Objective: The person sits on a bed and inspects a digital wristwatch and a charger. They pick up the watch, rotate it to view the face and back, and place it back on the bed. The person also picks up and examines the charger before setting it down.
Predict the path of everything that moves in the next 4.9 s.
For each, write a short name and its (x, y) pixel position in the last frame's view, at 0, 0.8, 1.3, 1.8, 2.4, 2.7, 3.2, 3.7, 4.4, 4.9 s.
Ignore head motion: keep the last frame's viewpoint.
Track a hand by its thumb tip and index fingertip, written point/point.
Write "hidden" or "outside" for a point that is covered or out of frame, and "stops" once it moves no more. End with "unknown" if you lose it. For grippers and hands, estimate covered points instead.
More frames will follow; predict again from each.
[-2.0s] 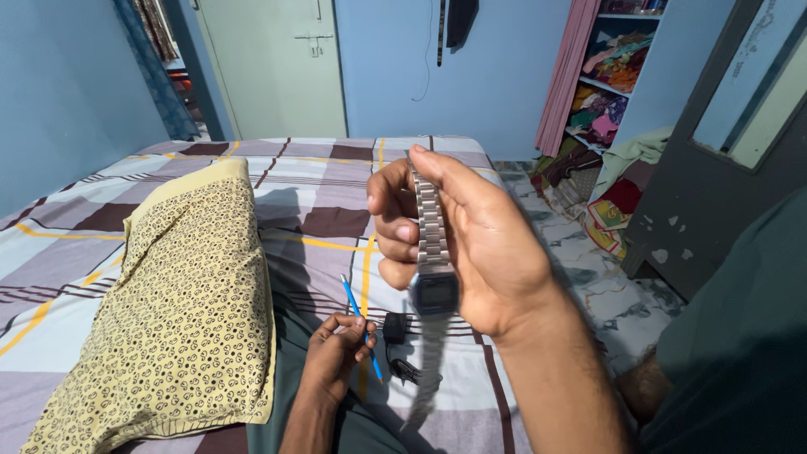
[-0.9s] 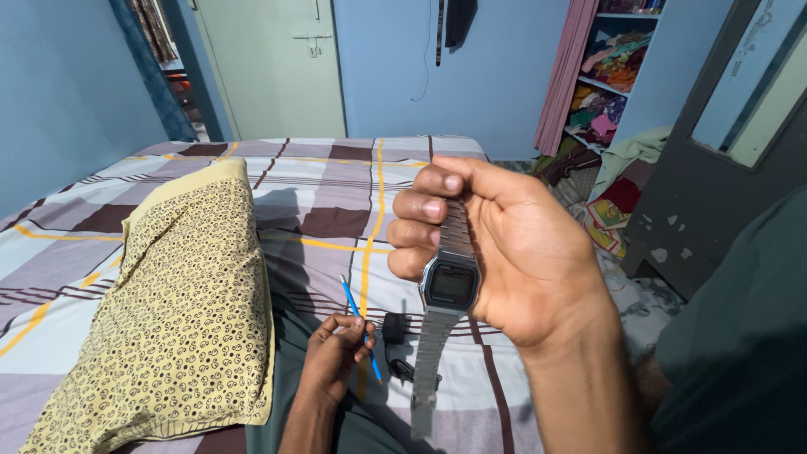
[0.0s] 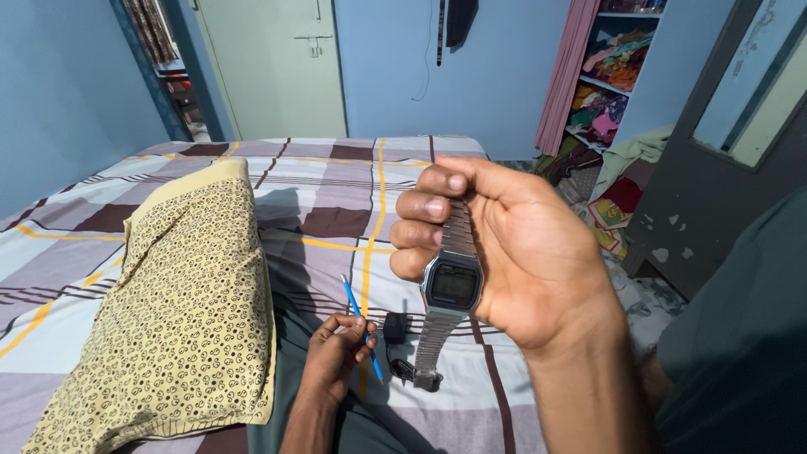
silver digital wristwatch: (453, 284) (455, 277) (456, 274) (437, 261) (400, 200) (460, 185) (425, 258) (408, 251) (447, 232) (432, 264)
right hand: (446, 161)/(462, 189) (454, 164)/(472, 189) (458, 165)/(473, 190) (461, 172)/(455, 184) (443, 179)/(449, 162) (456, 168)/(450, 151) (434, 254)/(417, 257) (413, 237)/(392, 227) (441, 188)/(412, 195) (437, 223)/(397, 214)

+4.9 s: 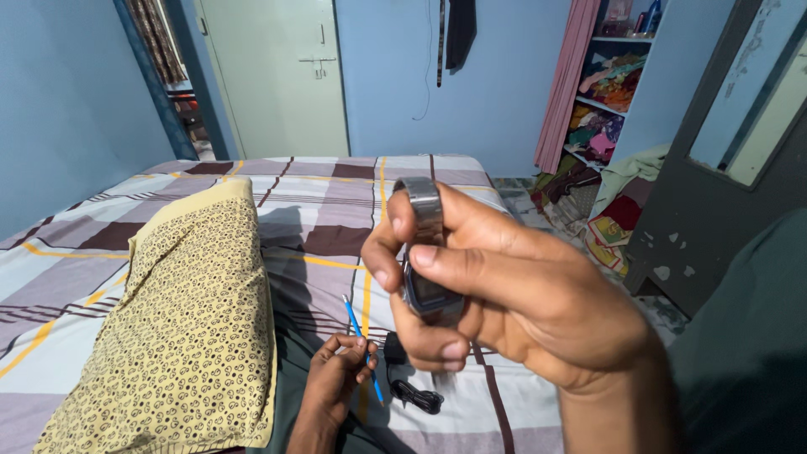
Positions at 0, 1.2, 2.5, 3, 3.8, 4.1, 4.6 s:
silver digital wristwatch: (431, 285) (443, 290) (448, 290) (455, 285) (456, 283) (453, 289) (443, 293)
right hand: (436, 246)/(398, 236) (445, 215)/(415, 244) (441, 210)/(424, 243) (482, 177)/(425, 233) (527, 165)/(439, 226) (547, 161)/(437, 232) (590, 147)/(441, 245)

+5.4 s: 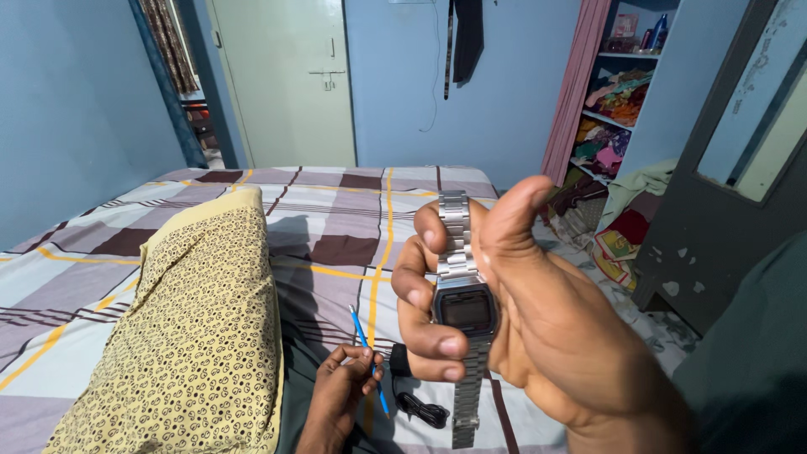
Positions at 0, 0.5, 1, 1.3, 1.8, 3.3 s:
silver digital wristwatch: (465, 310) (477, 306) (474, 295) (475, 290) (483, 266) (441, 269)
blue pen: (369, 358) (368, 361) (369, 359) (367, 359) (368, 358) (359, 330)
left hand: (369, 352)/(366, 356) (367, 352)/(365, 357) (367, 353)/(365, 356) (367, 352)/(365, 356) (367, 351)/(365, 356) (360, 326)/(356, 332)
right hand: (541, 173)/(437, 258) (546, 166)/(446, 255) (565, 168)/(449, 245) (576, 171)/(449, 240) (565, 180)/(466, 231) (461, 185)/(433, 245)

